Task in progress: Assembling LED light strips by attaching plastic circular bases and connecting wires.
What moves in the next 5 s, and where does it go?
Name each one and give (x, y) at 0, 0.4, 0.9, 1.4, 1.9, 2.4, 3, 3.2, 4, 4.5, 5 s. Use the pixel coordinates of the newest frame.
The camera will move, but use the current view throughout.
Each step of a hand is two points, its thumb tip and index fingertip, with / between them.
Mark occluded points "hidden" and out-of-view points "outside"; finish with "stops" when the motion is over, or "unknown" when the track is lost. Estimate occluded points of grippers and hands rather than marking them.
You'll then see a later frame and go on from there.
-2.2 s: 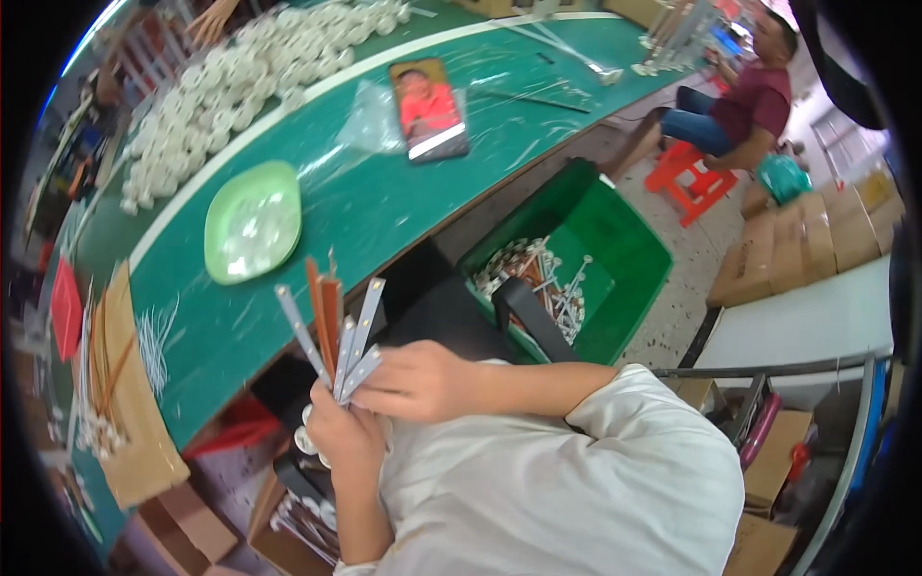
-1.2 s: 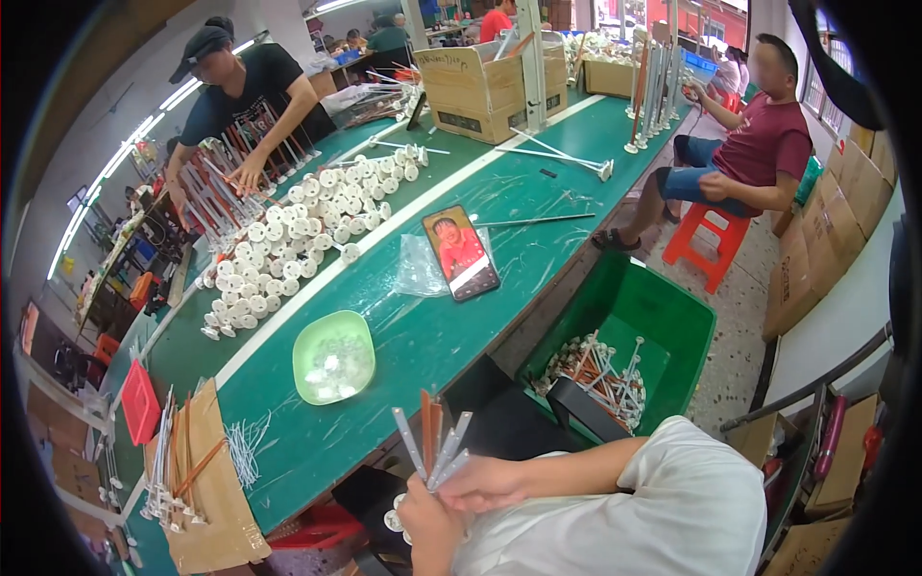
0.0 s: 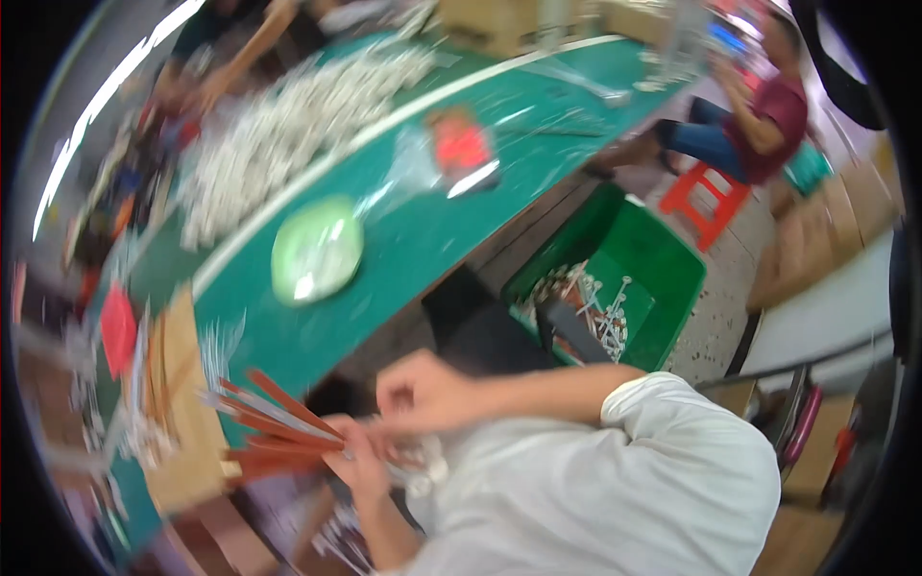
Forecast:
bundle of brown and white LED strips with round bases: (329, 444) outside outside (409, 519) (417, 520) (420, 516) (422, 516) (396, 504) hidden hidden hidden
bundle of brown and white LED strips with round bases: (156, 389) (156, 389) (156, 389) (156, 389) (156, 389) (156, 389) (156, 389) (156, 389) (156, 389) (175, 375) (172, 358)
left hand: (352, 427)/(352, 426) outside outside (410, 513)/(409, 514) (420, 517)/(415, 520) (442, 521)/(433, 525) (446, 515)/(433, 527) (419, 520)/(408, 526) (175, 427)/(180, 443) stops
right hand: (384, 423)/(405, 413) (273, 417)/(266, 414) (269, 363)/(253, 349) (260, 365)/(251, 351) (259, 350)/(248, 338) (256, 344)/(246, 330) (258, 355)/(250, 342) (258, 364)/(247, 351) (185, 375)/(162, 368) (181, 375)/(159, 372) (179, 356)/(172, 357)

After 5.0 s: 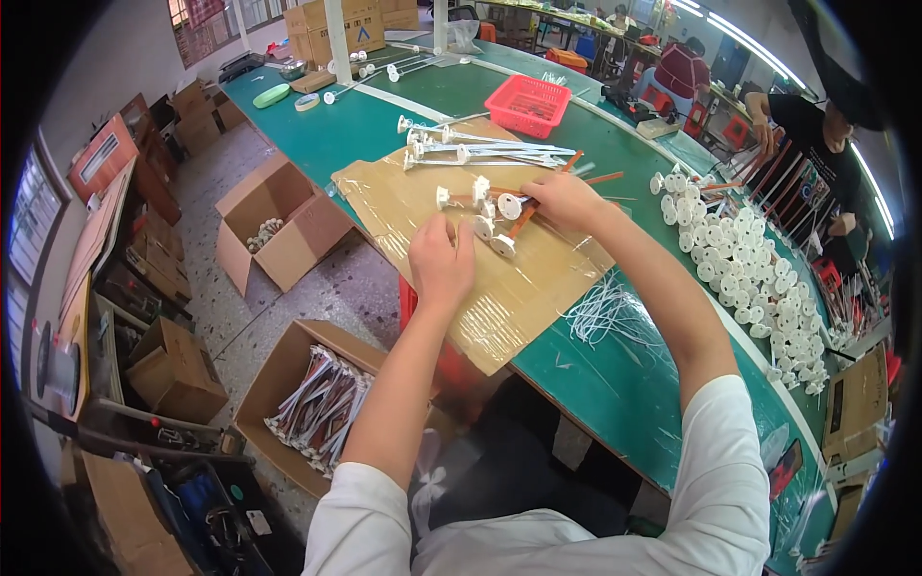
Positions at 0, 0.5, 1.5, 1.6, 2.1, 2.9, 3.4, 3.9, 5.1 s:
bundle of brown and white LED strips with round bases: (539, 202) (604, 199) (794, 490) (802, 444) (728, 343) (496, 223) (451, 229) stops
pair of white LED strips with round bases: (483, 158) (483, 158) (483, 158) (483, 158) (483, 158) (483, 158) (487, 156) (471, 156) (672, 288)
left hand: (468, 225)/(454, 240) (452, 210)/(447, 229) (732, 499)/(752, 432) (727, 503)/(754, 423) (729, 377)/(731, 339) (488, 166)/(488, 184) (445, 193)/(452, 205) (450, 196)/(459, 205) (447, 181)/(454, 191)
right hand: (543, 211)/(538, 199) (606, 199)/(609, 188) (771, 438)/(789, 426) (784, 418)/(804, 414) (730, 326)/(738, 328) (678, 154)/(672, 132) (493, 161)/(489, 151) (443, 161)/(444, 152) (639, 321)/(658, 318)

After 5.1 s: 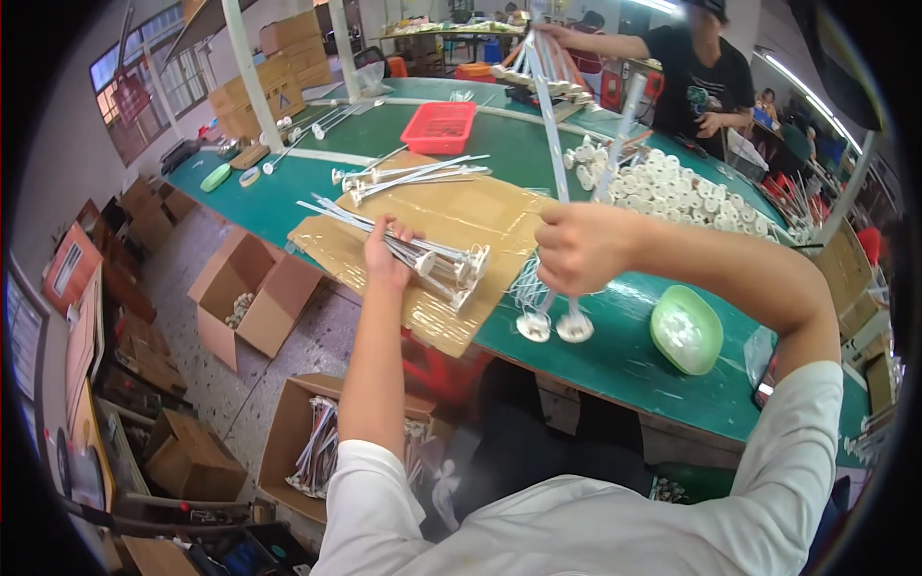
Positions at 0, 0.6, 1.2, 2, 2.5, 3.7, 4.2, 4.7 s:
bundle of brown and white LED strips with round bases: (401, 245) (617, 236) (635, 264) (660, 273) (659, 291) (664, 358) (530, 373) (425, 387)
pair of white LED strips with round bases: (568, 230) (668, 243) hidden hidden hidden hidden hidden hidden
left hand: (387, 212)/(394, 218) (645, 215)/(642, 228) (671, 288)/(658, 246) (689, 258)/(683, 250) (671, 276)/(664, 283) (682, 344)/(678, 307) (511, 325)/(561, 347) (362, 383)/(373, 339)
right hand: (566, 272)/(578, 263) (654, 260)/(655, 260) (640, 249)/(635, 241) (660, 250)/(652, 215) (686, 229)/(671, 203) (701, 246)/(733, 214) (525, 326)/(548, 239) (568, 487)/(578, 441)

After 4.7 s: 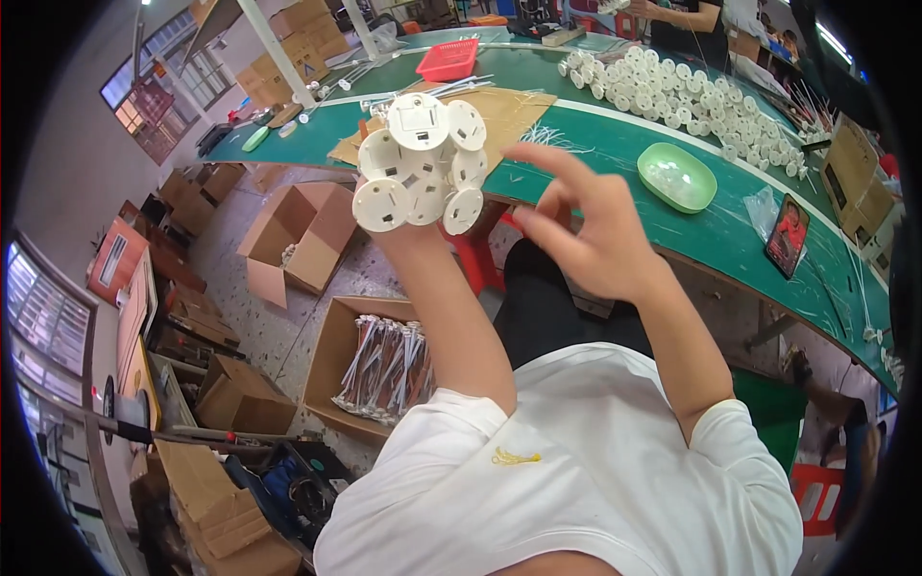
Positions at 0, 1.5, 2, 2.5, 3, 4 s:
bundle of brown and white LED strips with round bases: (418, 166) (503, 138) (513, 141) (510, 151) (523, 150) (401, 199)
left hand: (372, 159)/(380, 131) (456, 112)/(466, 96) (464, 125)/(468, 102) (453, 136)/(456, 104) (436, 127)/(481, 92) (355, 176)/(369, 179)
right hand: (532, 220)/(516, 152) (531, 285)/(528, 230) (519, 282)/(514, 230) (580, 272)/(605, 208) (565, 255)/(598, 179) (520, 266)/(505, 247)

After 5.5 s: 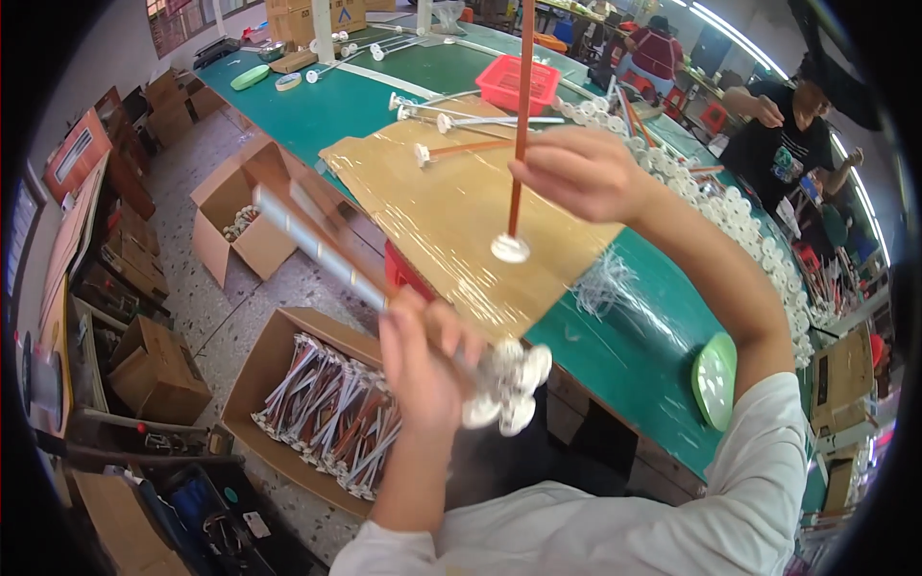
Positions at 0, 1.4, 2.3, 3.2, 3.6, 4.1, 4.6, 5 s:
bundle of brown and white LED strips with round bases: (403, 310) (575, 433) (612, 413) (670, 516) (647, 492) (651, 489) (651, 492) (666, 504)
white twist tie: hidden (658, 330) (671, 379) (678, 513) (665, 507) (660, 497) (656, 492) (668, 509)
left hand: (392, 306)/(425, 306) (576, 418)/(600, 419) (634, 428)/(641, 372) (648, 545)/(654, 537) (598, 523)/(617, 516) (626, 525)/(636, 501) (649, 489)/(643, 491) (674, 501)/(661, 516)
right hand: (534, 168)/(534, 159) (689, 353)/(677, 335) (699, 399)/(697, 390) (671, 551)/(683, 530) (643, 540)/(653, 530) (655, 512)/(659, 506) (661, 510)/(662, 508) (697, 542)/(703, 534)

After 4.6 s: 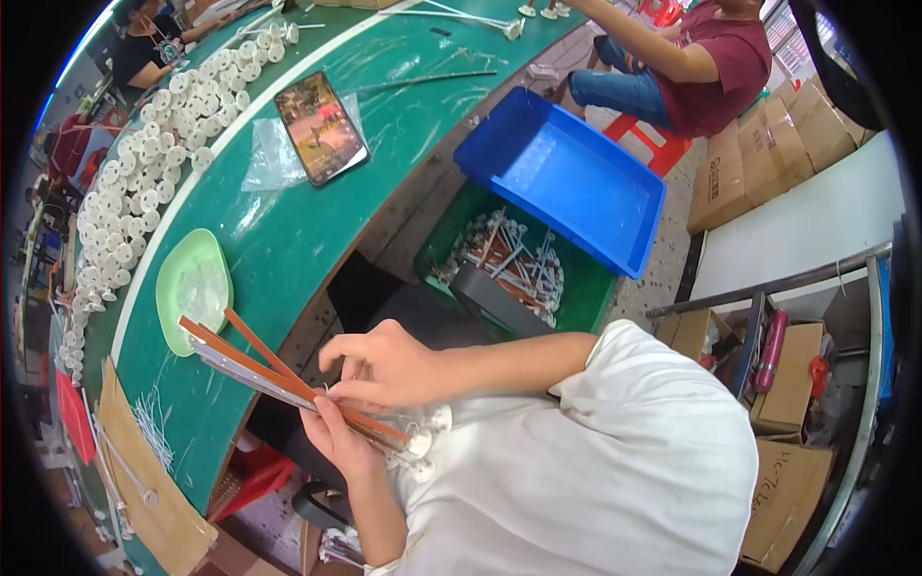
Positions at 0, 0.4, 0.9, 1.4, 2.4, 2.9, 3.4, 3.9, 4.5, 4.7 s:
bundle of brown and white LED strips with round bases: (320, 403) (327, 396) (330, 401) (335, 401) (341, 388) (345, 397) (344, 399) (236, 536) outside outside
white twist tie: (324, 392) (338, 389) (335, 399) (361, 408) (362, 400) (366, 410) (362, 410) hidden hidden hidden
left hand: (322, 399)/(336, 388) (322, 389)/(351, 393) (325, 399)/(357, 392) (335, 418)/(353, 401) (347, 398)/(359, 381) (345, 405)/(359, 381) (340, 407)/(364, 388) (252, 513)/(247, 514) (350, 573)/(349, 574) (359, 567)/(360, 570)
right hand: (345, 388)/(346, 381) (381, 365)/(368, 354) (377, 408)/(368, 396) (363, 398)/(373, 416) (377, 380)/(367, 378) (374, 411)/(372, 405) (376, 404)/(372, 400) (319, 420)/(306, 423) (216, 485)/(184, 492) (217, 476)/(185, 482)

